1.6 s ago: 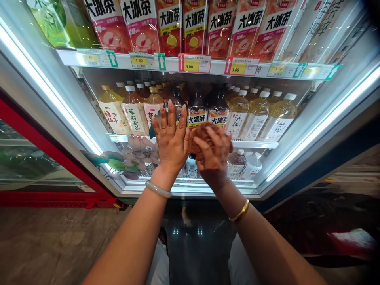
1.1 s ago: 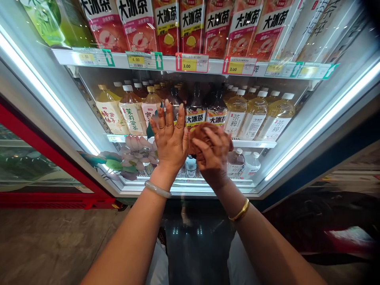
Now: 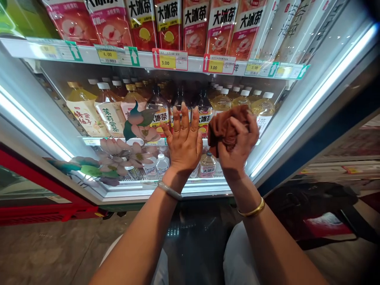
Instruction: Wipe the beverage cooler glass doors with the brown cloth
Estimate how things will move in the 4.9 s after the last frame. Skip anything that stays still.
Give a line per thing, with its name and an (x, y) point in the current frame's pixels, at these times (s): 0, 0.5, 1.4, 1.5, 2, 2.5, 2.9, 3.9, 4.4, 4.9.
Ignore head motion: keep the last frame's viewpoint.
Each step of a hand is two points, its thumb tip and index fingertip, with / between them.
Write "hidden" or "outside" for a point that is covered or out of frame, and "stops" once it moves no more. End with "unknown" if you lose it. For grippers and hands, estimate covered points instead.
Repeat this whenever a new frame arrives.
brown cloth: (229, 130) (242, 129) (233, 131) (244, 129) (242, 132) (249, 135) (265, 135) (271, 136) (263, 136) (265, 136)
left hand: (198, 134)/(195, 110) (200, 136)/(203, 113) (199, 136)/(199, 112) (199, 136)/(198, 112) (217, 142)/(219, 119) (227, 143)/(230, 119) (238, 143)/(242, 119) (242, 144)/(248, 121) (237, 145)/(239, 121) (234, 145)/(237, 120)
right hand: (219, 140)/(226, 122) (231, 140)/(242, 120) (226, 141)/(233, 124) (234, 139)/(246, 120) (233, 142)/(244, 123) (242, 145)/(251, 127) (258, 145)/(268, 127) (264, 144)/(278, 126) (255, 146)/(269, 127) (258, 145)/(273, 126)

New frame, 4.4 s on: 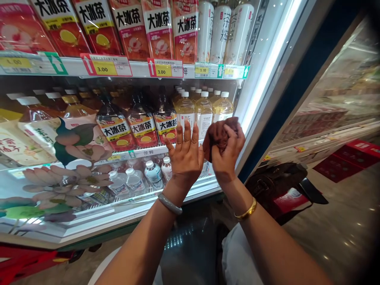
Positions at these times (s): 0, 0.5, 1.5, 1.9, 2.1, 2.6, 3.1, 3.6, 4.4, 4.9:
brown cloth: (221, 136) (223, 136) (221, 132) (192, 131) (175, 127) (132, 109) (132, 104) (92, 100) (43, 92) (37, 94)
left hand: (200, 148)/(195, 125) (197, 148)/(192, 124) (207, 155)/(205, 130) (190, 146)/(192, 123) (170, 139)/(174, 116) (149, 147)/(126, 99) (141, 126)/(132, 94) (139, 123)/(117, 89) (93, 109)/(55, 68) (91, 112)/(56, 71)
right hand: (217, 147)/(223, 127) (219, 145)/(226, 125) (218, 136)/(227, 119) (190, 149)/(196, 124) (179, 151)/(175, 130) (152, 127)/(135, 104) (154, 114)/(138, 92) (154, 113)/(136, 95) (144, 112)/(128, 81) (141, 109)/(130, 73)

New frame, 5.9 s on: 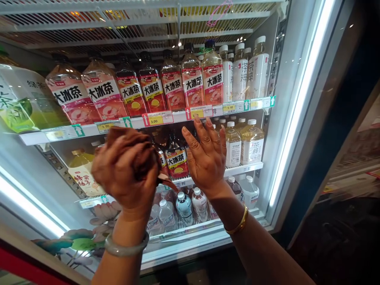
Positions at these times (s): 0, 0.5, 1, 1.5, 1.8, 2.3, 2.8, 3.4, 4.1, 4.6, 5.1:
brown cloth: (133, 154) (149, 157) (158, 164) (159, 174) (144, 176) (117, 177) (119, 176) (119, 181) (158, 177) (153, 178) (155, 179)
left hand: (158, 161)/(147, 146) (171, 166)/(163, 153) (177, 170)/(174, 159) (171, 181)/(166, 171) (163, 178)/(151, 168) (139, 175)/(116, 166) (145, 176)/(128, 166) (142, 178)/(122, 170) (172, 183)/(167, 175) (165, 183)/(159, 174) (168, 182)/(162, 174)
right hand: (189, 150)/(183, 128) (190, 150)/(184, 130) (189, 150)/(183, 130) (189, 150)/(184, 130) (184, 152)/(178, 131) (172, 157)/(172, 132) (175, 158)/(171, 134) (176, 159)/(171, 138) stops

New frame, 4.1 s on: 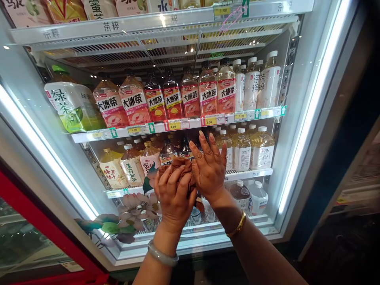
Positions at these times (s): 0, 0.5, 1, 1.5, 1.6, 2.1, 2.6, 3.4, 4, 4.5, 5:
brown cloth: (178, 174) (173, 174) (175, 176) (160, 176) (176, 178) (169, 181) (165, 176) (176, 173) (188, 166) (198, 158) (208, 157)
left hand: (188, 180)/(185, 173) (182, 180)/(179, 171) (185, 179)/(181, 171) (174, 180)/(166, 170) (187, 184)/(185, 175) (182, 183)/(177, 174) (178, 179)/(172, 170) (189, 178)/(186, 169) (199, 172)/(200, 162) (208, 166)/(210, 155) (218, 166)/(222, 155)
right hand: (193, 159)/(190, 142) (193, 160)/(190, 142) (194, 161)/(190, 143) (194, 160)/(190, 143) (195, 160)/(190, 143) (195, 160)/(190, 143) (195, 161)/(190, 143) (197, 160)/(190, 144) (213, 150)/(213, 130) (218, 152)/(213, 134) (229, 148)/(227, 129)

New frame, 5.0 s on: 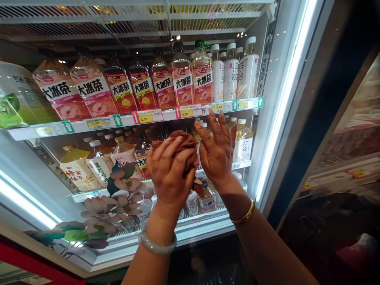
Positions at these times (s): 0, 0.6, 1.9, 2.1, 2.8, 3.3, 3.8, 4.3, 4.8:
brown cloth: (176, 154) (160, 151) (166, 153) (183, 155) (158, 151) (159, 152) (154, 151) (169, 153) (180, 158)
left hand: (189, 163)/(190, 150) (177, 158)/(173, 145) (178, 159)/(175, 147) (193, 164)/(195, 152) (172, 157)/(168, 145) (173, 158)/(170, 147) (170, 158)/(166, 147) (181, 162)/(181, 152) (189, 167)/(193, 157)
right hand: (201, 142)/(196, 122) (202, 142)/(196, 122) (201, 141)/(198, 120) (204, 141)/(207, 116) stops

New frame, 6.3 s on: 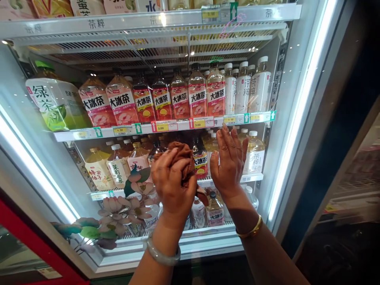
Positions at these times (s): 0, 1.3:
brown cloth: (179, 163) (189, 167)
left hand: (191, 171)/(190, 161) (199, 175)/(201, 166)

